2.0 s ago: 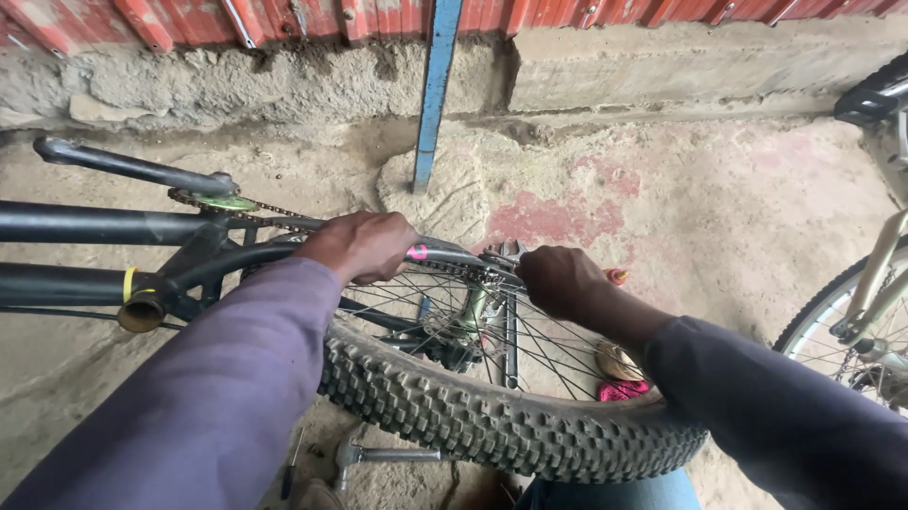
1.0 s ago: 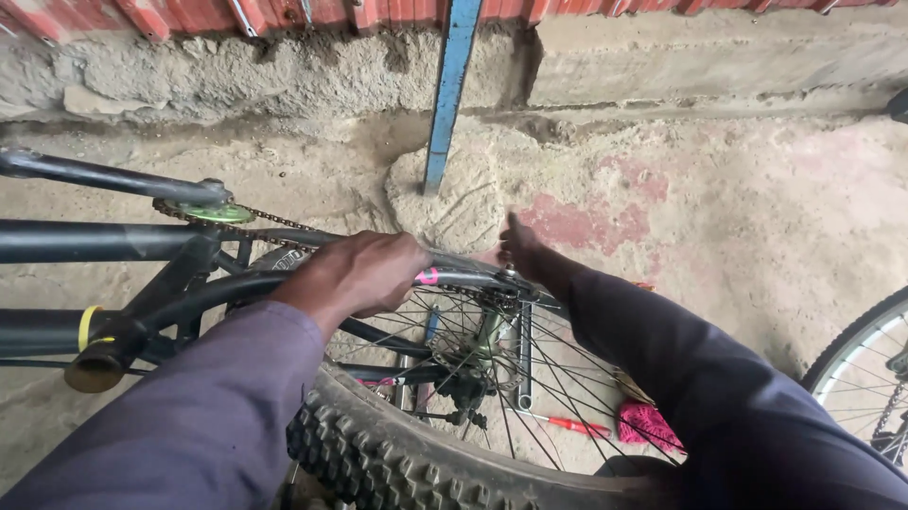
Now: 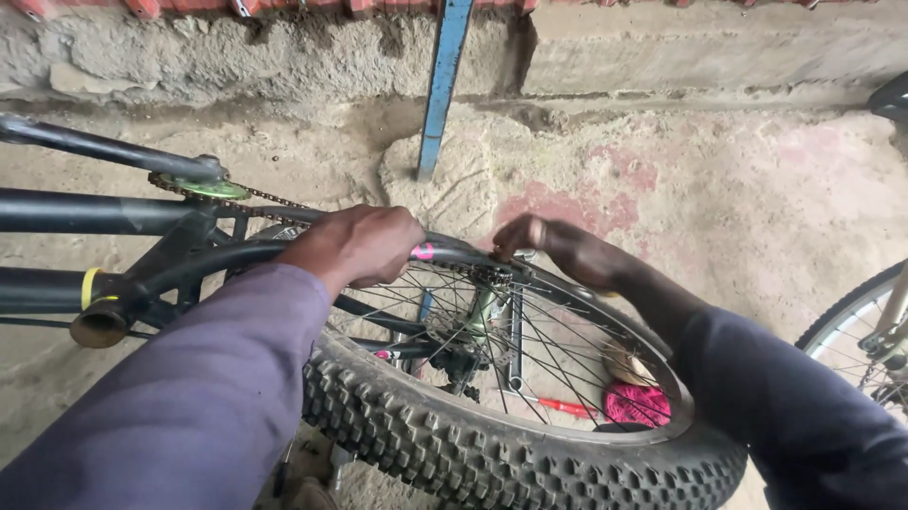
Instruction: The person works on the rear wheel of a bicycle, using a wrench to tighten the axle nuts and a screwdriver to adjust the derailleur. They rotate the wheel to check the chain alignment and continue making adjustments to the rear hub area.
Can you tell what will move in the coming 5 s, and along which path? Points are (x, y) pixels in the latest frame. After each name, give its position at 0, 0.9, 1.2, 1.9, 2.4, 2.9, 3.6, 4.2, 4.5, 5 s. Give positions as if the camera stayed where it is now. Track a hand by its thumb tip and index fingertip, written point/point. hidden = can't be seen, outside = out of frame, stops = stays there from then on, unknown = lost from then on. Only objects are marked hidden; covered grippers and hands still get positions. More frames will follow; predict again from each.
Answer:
silver combination wrench: (525, 255) (498, 229) (495, 234) (498, 235) (503, 227) (508, 232) (510, 220) (604, 155) (626, 175) (506, 229)
left hand: (392, 254)/(386, 264) (380, 259)/(373, 262) (379, 255)/(366, 256) (372, 251)/(360, 255) (386, 260)/(381, 263) (387, 262)/(375, 260) (389, 270)/(377, 267) (387, 270)/(381, 271) (399, 269)/(387, 264) (397, 265)/(387, 260)
right hand: (533, 222)/(500, 258) (486, 249)/(508, 260) (501, 254)/(493, 249) (491, 257)/(490, 254) (499, 257)/(493, 250) (496, 256)/(490, 250) (483, 245)/(494, 248) (592, 147)/(578, 156) (611, 157)/(597, 175) (489, 250)/(504, 256)

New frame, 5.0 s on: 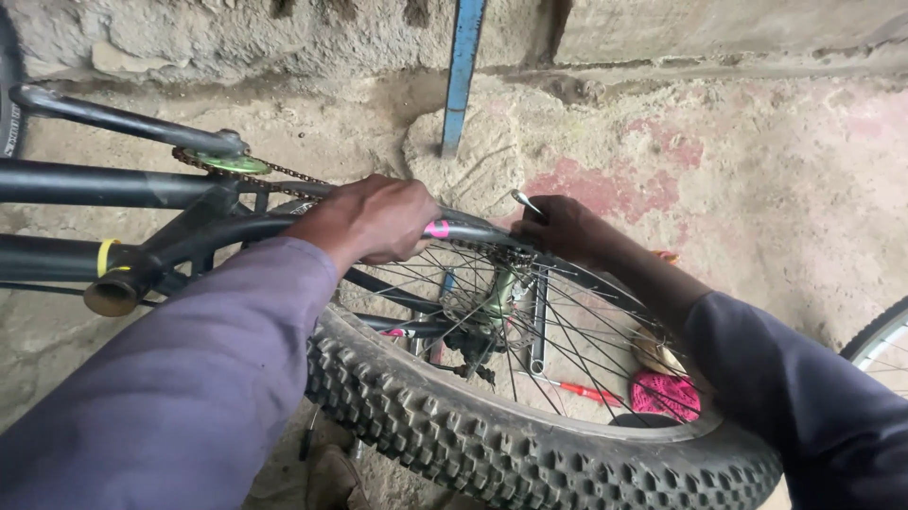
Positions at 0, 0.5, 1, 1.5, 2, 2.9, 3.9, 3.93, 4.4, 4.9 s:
silver combination wrench: (533, 208) (535, 215) (545, 213) (559, 224) (564, 230) (541, 207) (588, 228) (588, 229) (581, 227) (541, 204)
left hand: (417, 243)/(408, 237) (401, 233)/(384, 235) (413, 243)/(398, 241) (419, 251)/(399, 247) (419, 250)/(401, 244) (417, 247)/(397, 240) (417, 254)/(397, 242) (416, 254)/(396, 242) (406, 239)/(389, 227) (403, 241)/(383, 226)
right hand: (514, 230)/(530, 237) (518, 236)/(523, 236) (522, 235)/(516, 233) (525, 254)/(519, 233) (542, 270)/(544, 251) (516, 231)/(518, 233) (559, 254)/(561, 258) (562, 255)/(567, 261) (559, 253)/(562, 262) (510, 233)/(521, 234)

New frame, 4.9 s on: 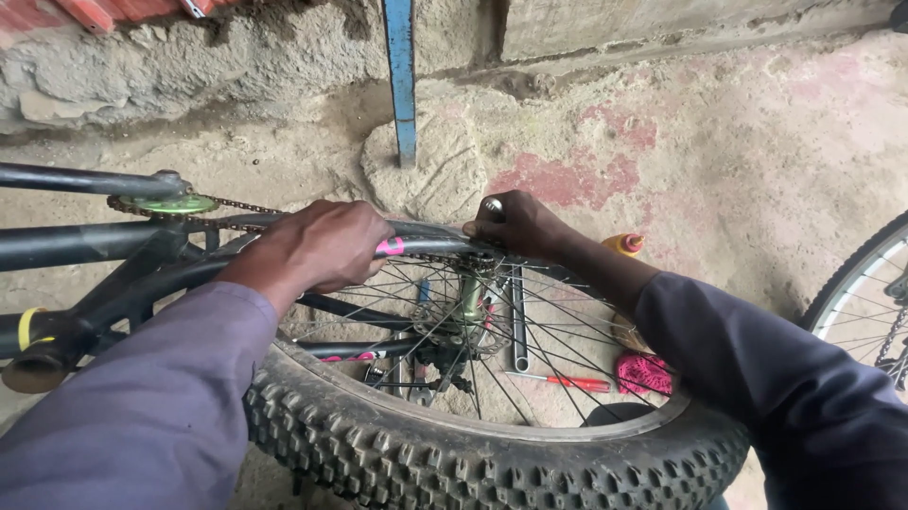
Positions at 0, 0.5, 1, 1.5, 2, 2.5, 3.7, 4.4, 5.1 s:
black bicycle with pink sticker: (389, 248) (386, 251) (386, 254) (388, 249) (307, 273) (307, 273) (307, 273) (312, 261) (309, 264)
silver combination wrench: (495, 208) (504, 210) (524, 216) (528, 184) (429, 287) hidden outside (167, 343) (135, 345)
red-handled pliers: hidden hidden hidden hidden hidden (377, 388) (377, 388) (377, 388) (344, 430)
left hand: (360, 261)/(338, 249) (375, 276)/(352, 263) (373, 278)/(351, 268) (375, 271)/(362, 263) (329, 202)/(317, 204) outside outside/(146, 463) (154, 265)/(199, 333) (130, 277)/(175, 348)
right hand: (468, 240)/(480, 240) (474, 240)/(480, 236) (493, 235)/(498, 237) (498, 177)/(490, 197) (338, 323)/(365, 295) (359, 351)/(393, 381) outside (383, 392)/(394, 394) (392, 330)/(397, 345)

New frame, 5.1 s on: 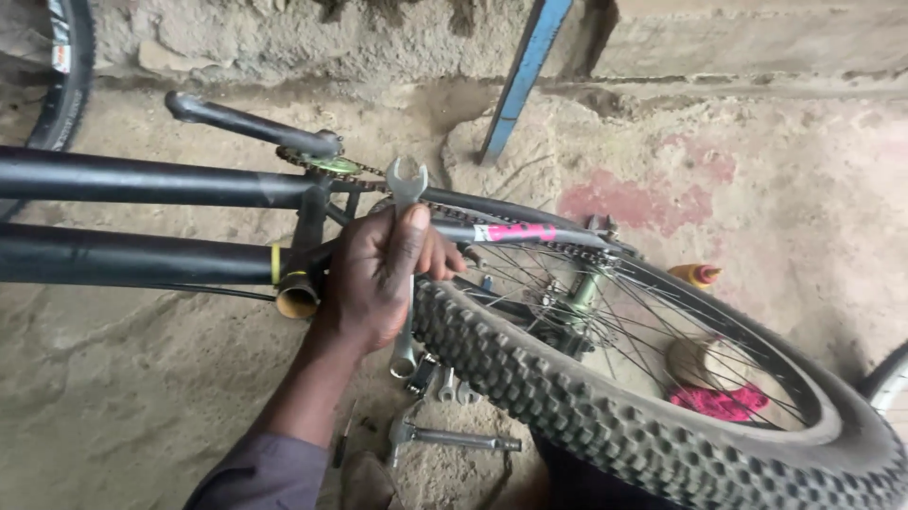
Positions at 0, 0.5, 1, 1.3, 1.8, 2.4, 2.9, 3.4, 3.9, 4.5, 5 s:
black bicycle with pink sticker: (494, 234) (488, 236) (509, 241) (519, 237) (510, 243) (516, 244) (520, 242) (525, 247) (525, 248) (538, 247) (540, 249)
silver combination wrench: (406, 266) (399, 258) (502, 204) (539, 224) (536, 232) (542, 232) (544, 232) (548, 236) (545, 236) (554, 238) (556, 240)
red-handled pliers: (446, 393) (430, 419) (774, 268) (693, 268) (679, 288) (672, 290) (668, 291) (669, 289) (671, 295) (674, 283) (667, 288)
left hand: (421, 211)/(428, 276) (418, 201)/(426, 252) (549, 251)/(523, 216) (535, 251)/(508, 242) (517, 253)/(486, 246) (521, 258)/(489, 245) (521, 256)/(491, 245) (531, 262)/(497, 251) (523, 261)/(491, 251) (537, 262)/(506, 255) (541, 266)/(511, 254)
right hand: (460, 319)/(461, 334) (436, 426)/(426, 452) (787, 331)/(777, 325) (725, 298)/(728, 296) (709, 314)/(711, 307) (701, 316)/(699, 311) (682, 315)/(678, 314) (679, 294)/(683, 280) (693, 317)/(685, 315) (684, 306)/(706, 321) (684, 303)/(691, 310)

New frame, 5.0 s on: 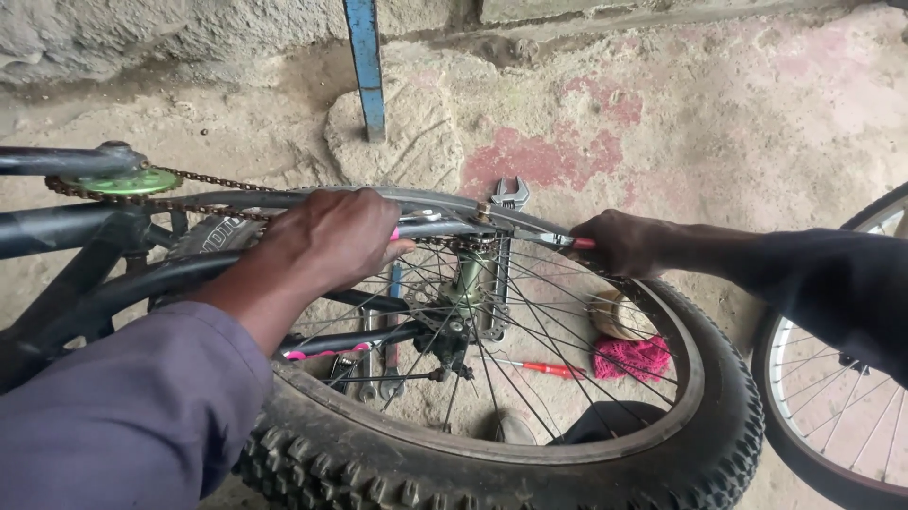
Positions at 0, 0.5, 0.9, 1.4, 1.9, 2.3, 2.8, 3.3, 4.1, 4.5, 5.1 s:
black bicycle with pink sticker: (392, 234) (395, 232) (394, 231) (396, 231) (393, 232) (392, 230) (352, 222) (352, 222) (352, 222) (285, 225) (287, 229)
silver combination wrench: (414, 217) (416, 214) (414, 213) (414, 212) (412, 212) (413, 213) (391, 160) (345, 268) (292, 391) (350, 324) (340, 304)
red-handled pliers: (565, 241) (568, 245) (573, 247) (567, 248) (568, 246) (578, 223) (509, 130) (347, 145) (344, 360) (369, 307) (369, 307)
black folding multi-tool: (342, 374) (342, 374) (342, 374) (342, 374) (342, 374) (342, 374) (342, 374) (342, 374) (342, 374) (342, 374) (247, 386)
left hand: (401, 251)/(365, 243) (397, 244)/(360, 245) (396, 243)/(352, 247) (399, 244)/(355, 241) (401, 250)/(361, 241) (415, 241)/(369, 235) (438, 172)/(430, 167) (34, 385)/(202, 342) outside/(2, 368) outside outside
right hand: (578, 259)/(587, 263) (582, 262)/(576, 243) (587, 272)/(584, 262) (580, 276)/(587, 269) (578, 274)/(592, 281) (581, 241)/(585, 232) (487, 183)/(494, 185) (165, 428)/(236, 332) (325, 376)/(327, 363) (338, 339)/(354, 319) (237, 405)/(231, 377)

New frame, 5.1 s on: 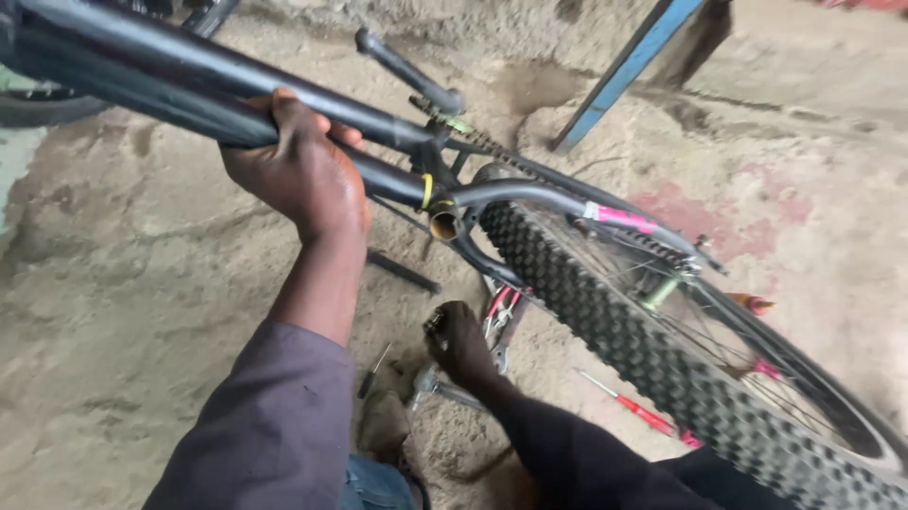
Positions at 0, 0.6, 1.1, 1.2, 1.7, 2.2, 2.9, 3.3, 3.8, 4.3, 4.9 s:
black bicycle with pink sticker: (603, 215) (605, 230) (605, 232) (606, 235) (612, 207) (623, 244) (584, 278) (575, 295) (581, 302) (631, 308) (631, 308)
silver combination wrench: (489, 297) (488, 277) (488, 277) (488, 277) (488, 277) (488, 277) (488, 277) (488, 277) (488, 277) (488, 277) hidden
black folding multi-tool: (436, 326) outside (835, 422) (834, 422) (876, 455) (783, 426) (624, 370) (585, 361) (613, 319) (776, 333) hidden
left hand: (281, 93)/(272, 93) (280, 110)/(258, 102) (191, 94)/(240, 140) (204, 89)/(238, 134) (199, 115)/(208, 148) (303, 211)/(310, 229) (328, 270)/(343, 270) (353, 300)/(370, 297) (372, 312)/(384, 308) (512, 312)/(514, 318) (750, 396)/(747, 396)
right hand: (429, 336)/(437, 312) outside (901, 445)/outside (903, 440)/(905, 429) outside (835, 445)/(851, 441) (657, 355)/(654, 377) (596, 345)/(610, 371) (627, 325)/(638, 342) (834, 332)/(826, 340) (834, 477)/(846, 463)

